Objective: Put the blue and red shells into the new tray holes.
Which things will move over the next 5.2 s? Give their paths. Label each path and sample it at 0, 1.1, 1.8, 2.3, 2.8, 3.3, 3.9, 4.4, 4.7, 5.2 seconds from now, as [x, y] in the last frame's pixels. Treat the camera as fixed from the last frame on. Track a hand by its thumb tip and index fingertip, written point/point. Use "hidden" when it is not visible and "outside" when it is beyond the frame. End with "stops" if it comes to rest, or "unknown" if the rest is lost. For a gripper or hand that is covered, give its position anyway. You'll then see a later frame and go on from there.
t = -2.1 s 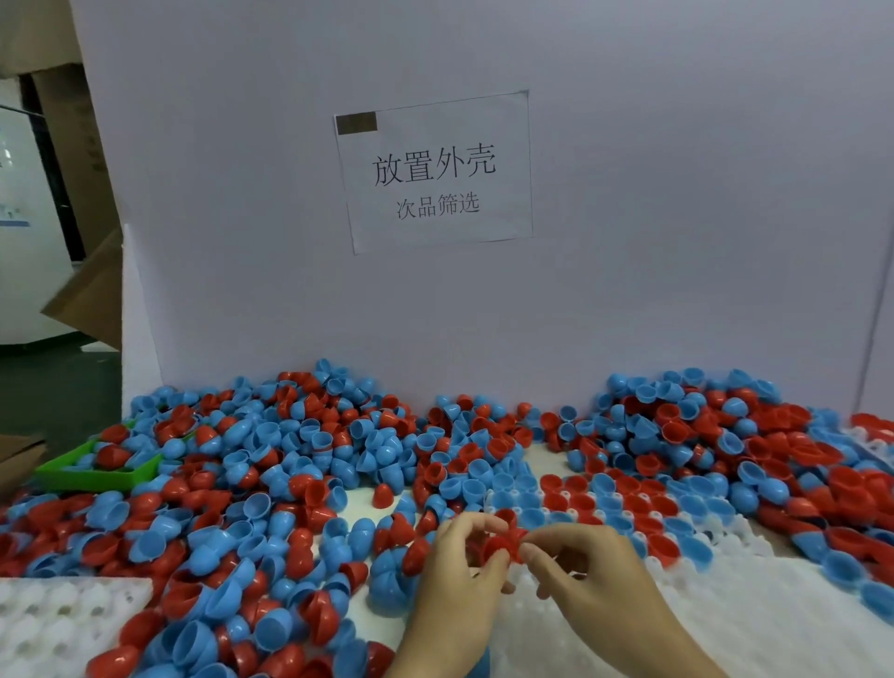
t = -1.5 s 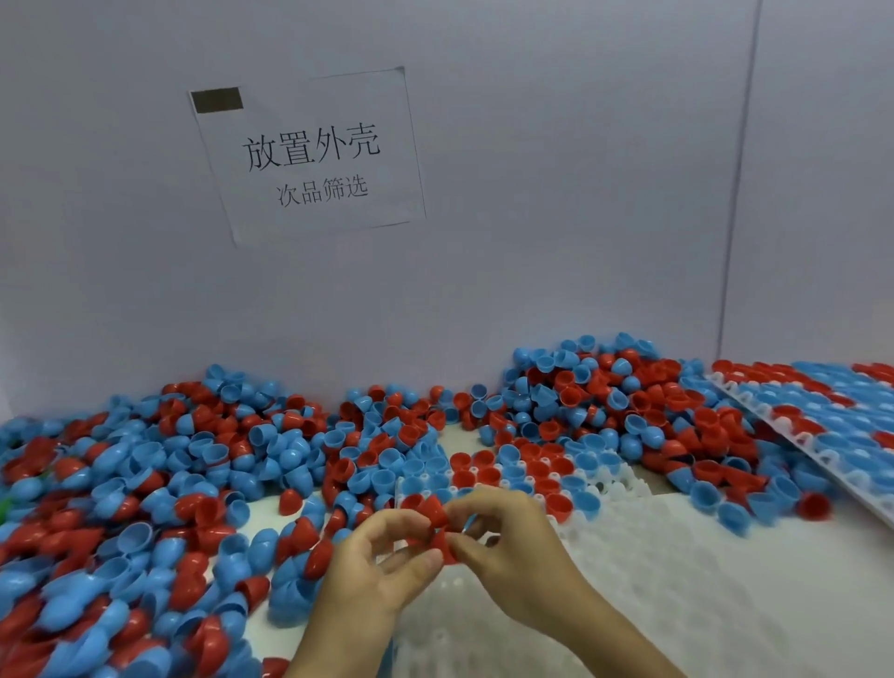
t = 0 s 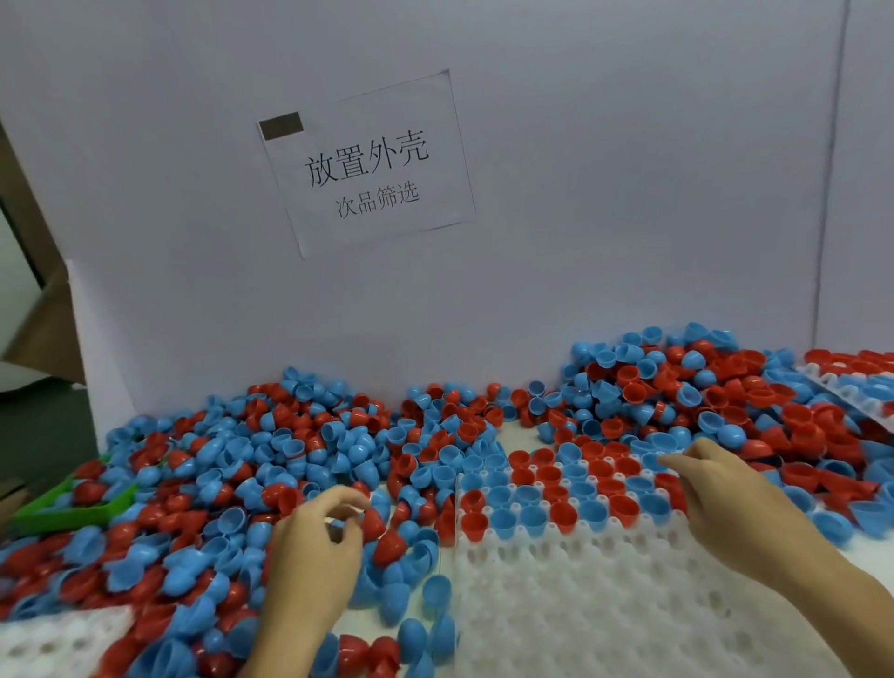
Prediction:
blue plastic shell: hidden hidden [405, 429] [442, 458] [534, 543] [619, 476] [711, 494] stops
blue plastic shell: hidden hidden hidden hidden [501, 548] [457, 501] [454, 493] [469, 489] [452, 513] [492, 508]
blue plastic shell: hidden hidden hidden [410, 489] [498, 572] [427, 529] [424, 525] [427, 526] [435, 531] [392, 510]
left hand: [356, 516]/[378, 511] [384, 470]/[381, 456] [405, 413]/[410, 436] [438, 471]/[448, 445] [530, 557]/[541, 519] [461, 506]/[462, 499] [455, 505]/[446, 506] [474, 507]/[455, 500] [471, 505]/[453, 495] [431, 488]/[415, 498]
right hand: [679, 480]/[648, 442] [651, 479]/[626, 448] [642, 481]/[618, 450] [600, 491]/[570, 463] [531, 538]/[520, 521] [623, 471]/[610, 451] [716, 494]/[690, 484] [571, 450]/[550, 444] [446, 504]/[453, 523] [476, 493]/[473, 500]

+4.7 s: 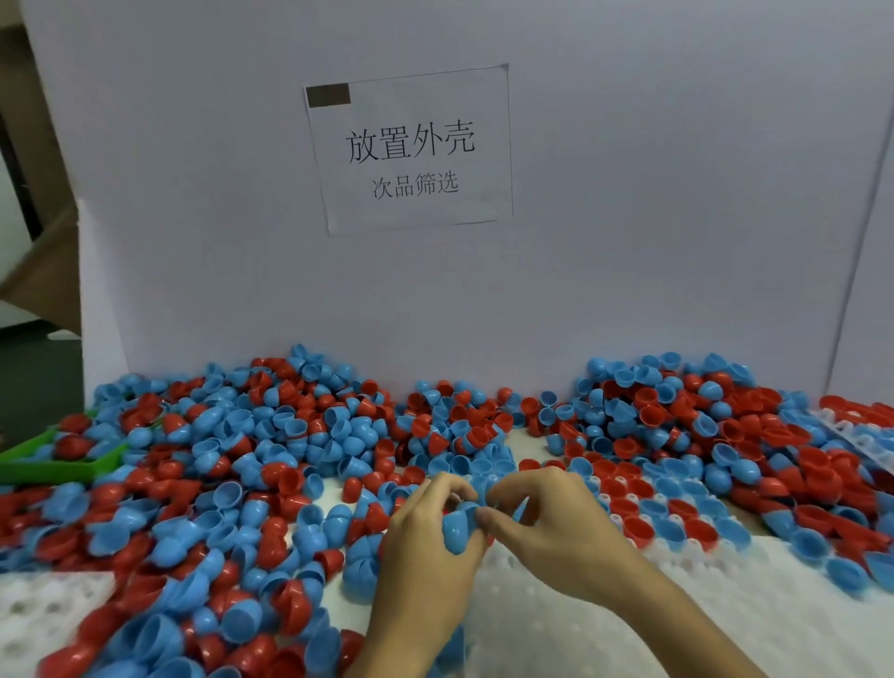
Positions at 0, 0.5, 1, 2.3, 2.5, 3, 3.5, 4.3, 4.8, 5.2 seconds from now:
blue plastic shell: [471, 514] [508, 515] [482, 588] stops
blue plastic shell: [455, 531] [409, 505] hidden [505, 515] [510, 513] [557, 555] [519, 583] [521, 584] [526, 592] [520, 592]
left hand: [494, 509]/[477, 496] [451, 487]/[435, 495] [400, 486]/[421, 481] [515, 526]/[516, 498] [514, 523]/[516, 482] [463, 492]/[466, 473] [487, 538]/[499, 532] [515, 551]/[526, 526] [530, 569]/[532, 545] [524, 529]/[530, 510]
right hand: [469, 504]/[474, 526] [498, 497]/[493, 504] [484, 569]/[481, 556] [507, 557]/[493, 532] [511, 554]/[493, 529] [561, 536]/[541, 520] [534, 558]/[529, 573] [519, 555]/[498, 555] [513, 551]/[499, 547] [556, 515]/[536, 506]

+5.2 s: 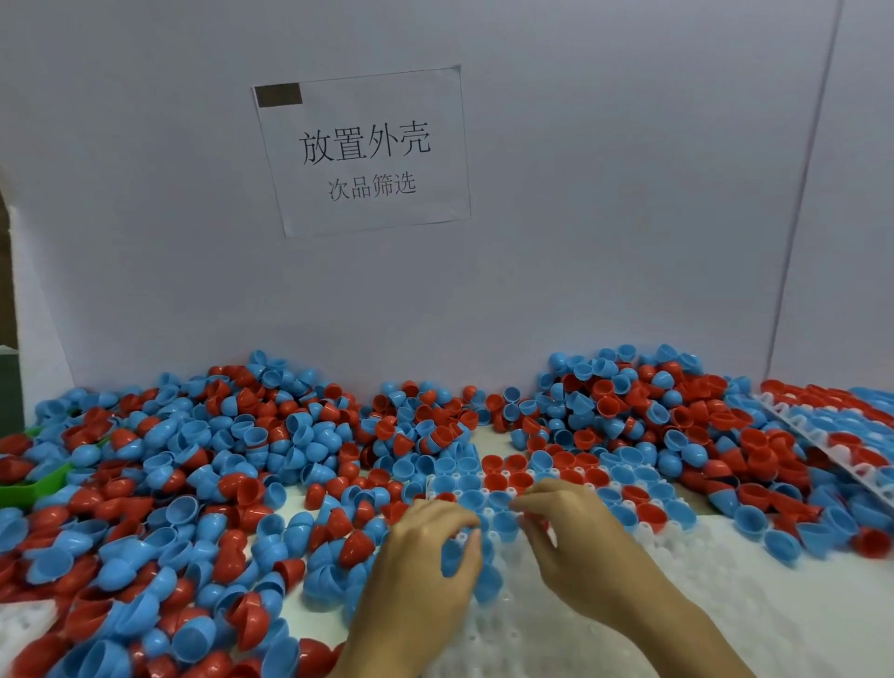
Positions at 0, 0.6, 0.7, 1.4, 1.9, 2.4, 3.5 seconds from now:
left hand: [482, 525]/[488, 505] [560, 467]/[529, 456] [558, 466]/[524, 460] [605, 463]/[587, 428] [629, 477]/[605, 448] [562, 450]/[563, 468] [426, 521]/[426, 503]
right hand: [514, 508]/[496, 501] [593, 489]/[570, 459] [597, 489]/[574, 464] [684, 482]/[663, 476] [721, 536]/[708, 526] [721, 548]/[704, 542] [722, 538]/[731, 577]

